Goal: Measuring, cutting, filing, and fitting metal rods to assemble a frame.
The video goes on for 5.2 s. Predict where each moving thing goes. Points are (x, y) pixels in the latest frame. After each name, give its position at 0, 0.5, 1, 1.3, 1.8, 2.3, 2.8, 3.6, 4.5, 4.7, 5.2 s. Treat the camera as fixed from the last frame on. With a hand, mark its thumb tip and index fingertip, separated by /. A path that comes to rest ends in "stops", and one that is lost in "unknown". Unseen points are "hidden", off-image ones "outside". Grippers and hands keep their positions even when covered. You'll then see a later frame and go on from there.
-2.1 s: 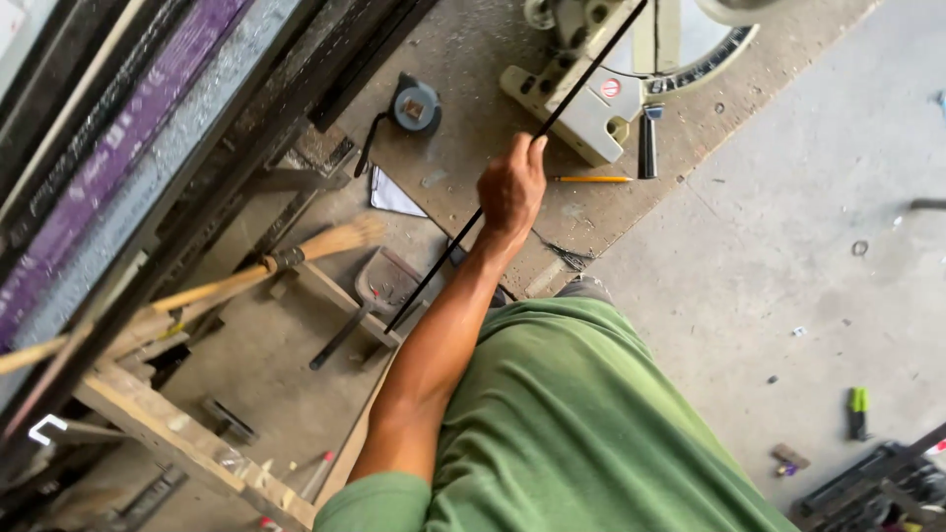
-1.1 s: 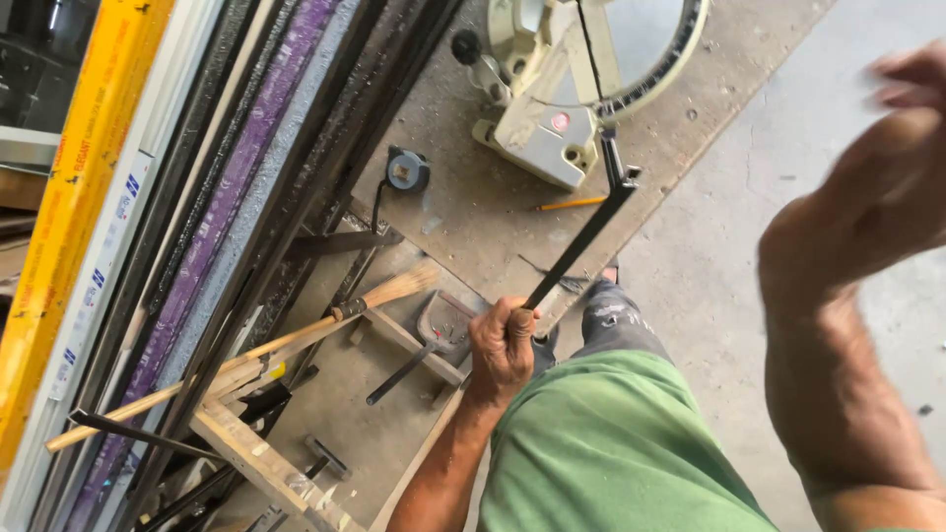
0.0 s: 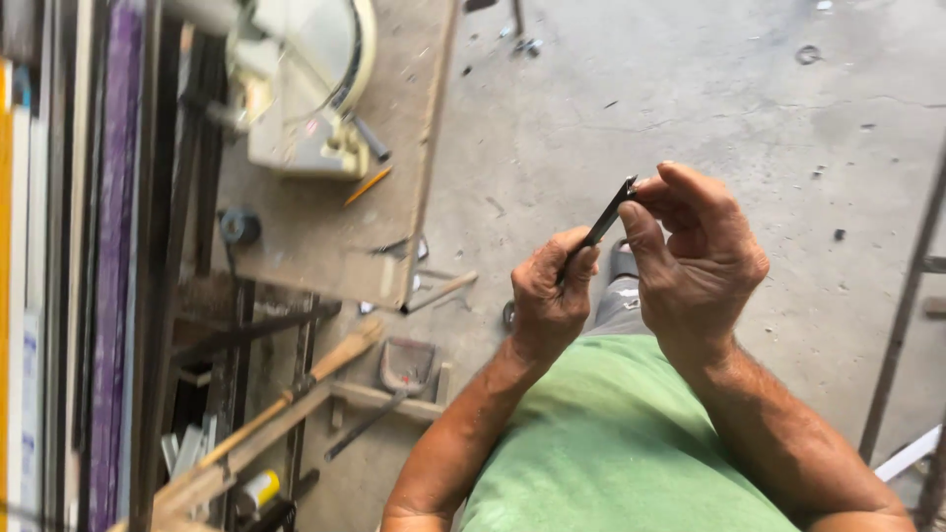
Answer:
thin black metal rod: (559, 275) (826, 176) (734, 216) (671, 238) (629, 240) (654, 211) (881, 152) outside outside outside outside
left hand: (591, 245)/(600, 237) (878, 160)/(879, 156) (797, 197)/(798, 203) (717, 221)/(721, 232) (683, 229)/(691, 217) (687, 204)/(702, 199) (935, 10)/outside outside outside outside outside
right hand: (627, 208)/(665, 170) outside (925, 147)/outside (869, 182)/(936, 158) (784, 190)/(857, 140) (813, 202)/(802, 180) (854, 149)/(842, 134) outside outside outside outside

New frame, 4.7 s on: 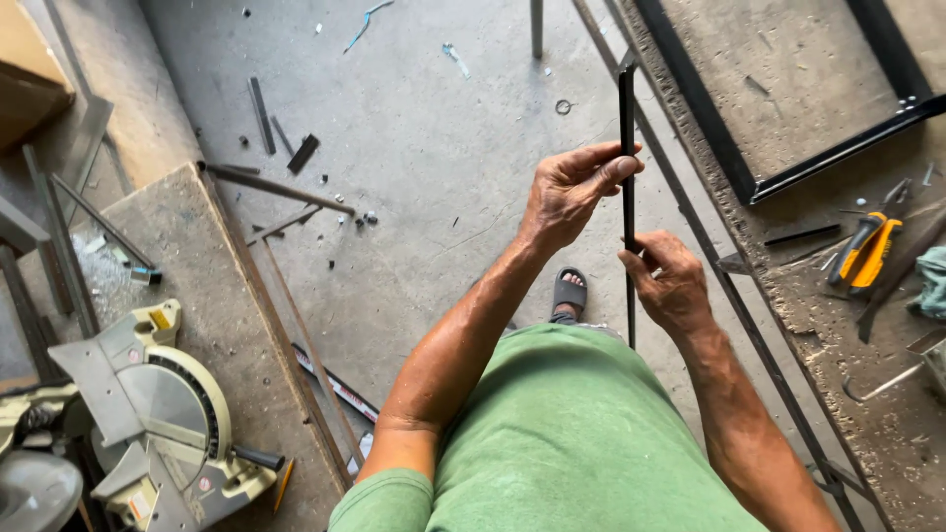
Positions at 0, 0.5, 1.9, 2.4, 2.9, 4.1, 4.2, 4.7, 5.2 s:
thin black metal rod: (630, 236) (759, 196) (648, 59) (654, 67) (656, 68) (655, 72) (655, 70) (646, 90) (643, 96)
left hand: (633, 162)/(632, 143) (648, 199)/(645, 223) outside outside outside outside outside outside/(615, 17) outside/(617, 13)
right hand: (622, 248)/(623, 233) (722, 185)/(718, 182) (718, 162)/(696, 162) (720, 165)/(697, 161) (716, 166)/(693, 163) (722, 223)/(732, 221) (722, 223)/(732, 221) (719, 246)/(729, 242) (720, 261)/(716, 262)

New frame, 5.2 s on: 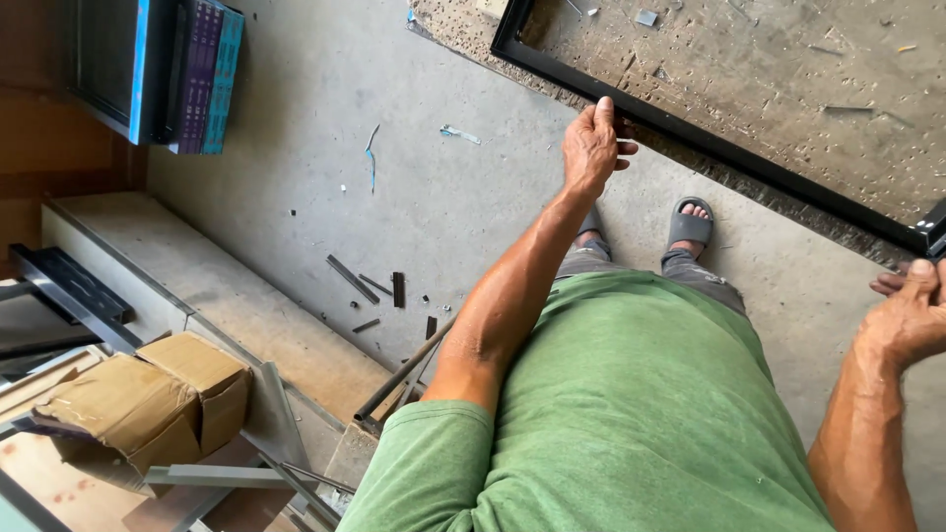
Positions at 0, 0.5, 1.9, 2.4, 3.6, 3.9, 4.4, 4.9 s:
thin black metal rod: (702, 152) (705, 151) (695, 149) (691, 160) (567, 398) (541, 480) outside outside
left hand: (607, 98)/(623, 120) (608, 96)/(623, 123) (606, 90)/(613, 113) (601, 112)/(615, 140) (512, 405)/(523, 397) (476, 497)/(479, 484) outside outside
right hand: (924, 261)/(918, 261) (930, 265)/outside (904, 250)/(923, 247) outside/(921, 271) (833, 423)/(829, 422) (762, 494)/(763, 484) outside outside

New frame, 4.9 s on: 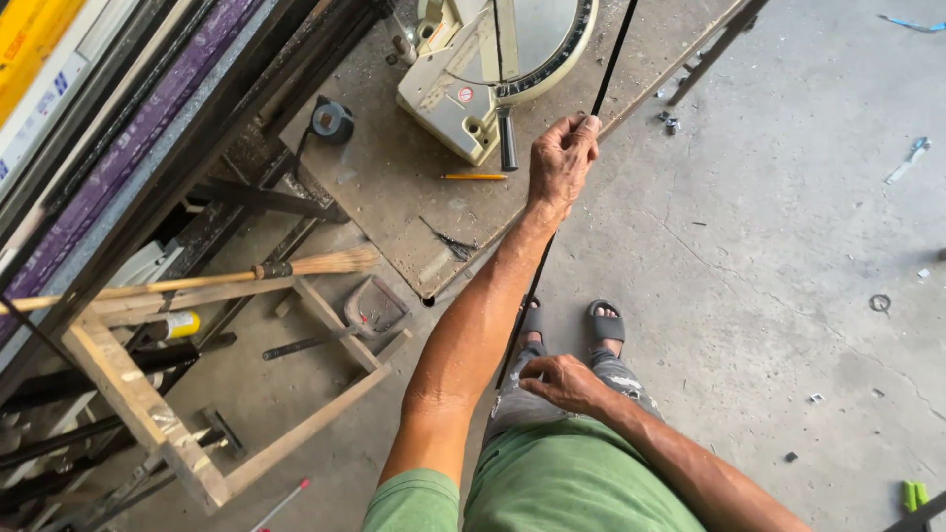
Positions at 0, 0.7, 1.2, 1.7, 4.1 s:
thin black metal rod: (562, 207) (454, 182) (417, 159) (419, 141) (400, 139)
left hand: (594, 117)/(598, 123) (474, 143)/(476, 156) (429, 127)/(429, 137) (431, 117)/(426, 133) (433, 85)/(419, 88)
right hand: (520, 384)/(519, 381) (484, 106)/(488, 134) (458, 74)/(464, 96) (471, 60)/(470, 78) unknown

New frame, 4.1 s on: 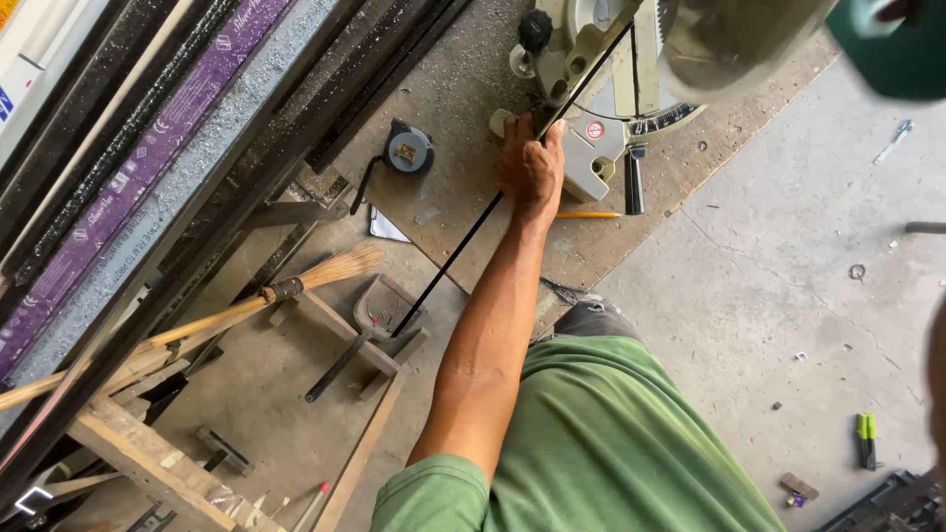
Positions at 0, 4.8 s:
thin black metal rod: (510, 180) (523, 153)
left hand: (559, 121)/(535, 120) (562, 102)/(544, 102)

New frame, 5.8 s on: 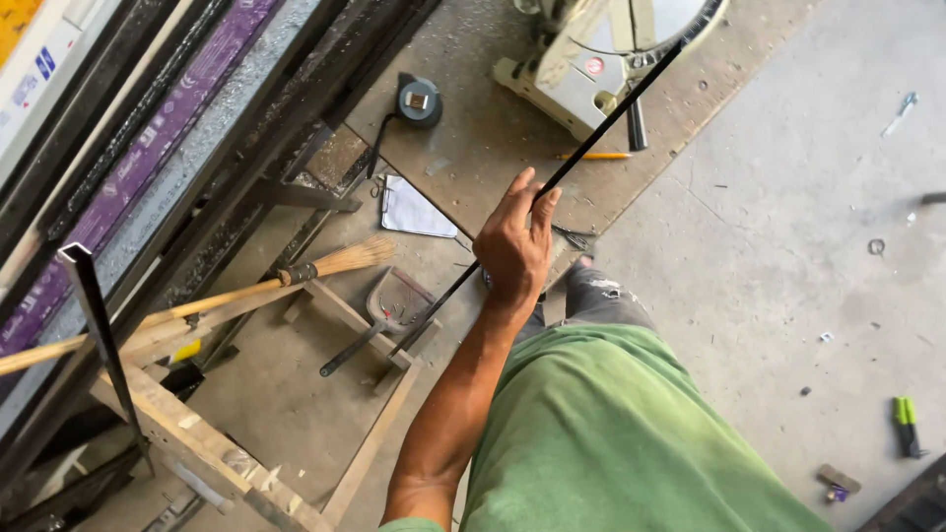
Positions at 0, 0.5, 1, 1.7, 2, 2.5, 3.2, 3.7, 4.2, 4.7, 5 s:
thin black metal rod: (529, 207) (857, 289) outside outside outside outside outside outside outside outside outside
left hand: (558, 194)/(545, 191) (882, 296)/(879, 268) outside outside outside outside outside outside outside outside outside

